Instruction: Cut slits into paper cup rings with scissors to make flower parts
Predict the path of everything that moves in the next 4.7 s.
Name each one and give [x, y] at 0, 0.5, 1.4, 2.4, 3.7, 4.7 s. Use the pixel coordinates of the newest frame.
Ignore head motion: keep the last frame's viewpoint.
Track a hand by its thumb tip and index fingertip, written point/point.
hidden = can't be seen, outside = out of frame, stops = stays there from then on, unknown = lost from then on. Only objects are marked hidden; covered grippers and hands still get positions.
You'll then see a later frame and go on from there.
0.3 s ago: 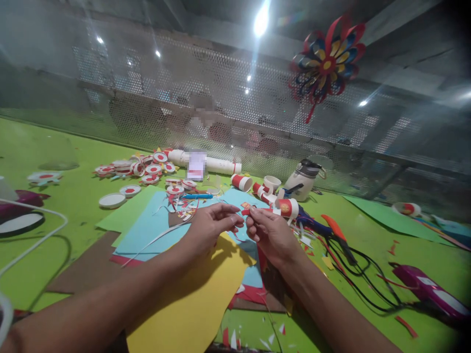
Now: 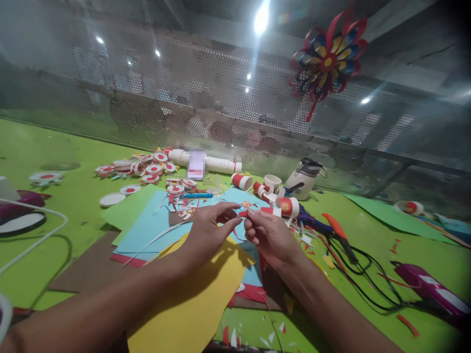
left hand: [241, 220]/[242, 209] [242, 218]/[244, 217] [243, 214]/[242, 215] [241, 214]/[241, 213] [246, 219]/[251, 231] [240, 213]/[249, 234]
right hand: [248, 212]/[247, 219] [249, 207]/[246, 220] [251, 208]/[246, 212] [250, 213]/[247, 205] [256, 214]/[257, 217] [254, 220]/[255, 223]

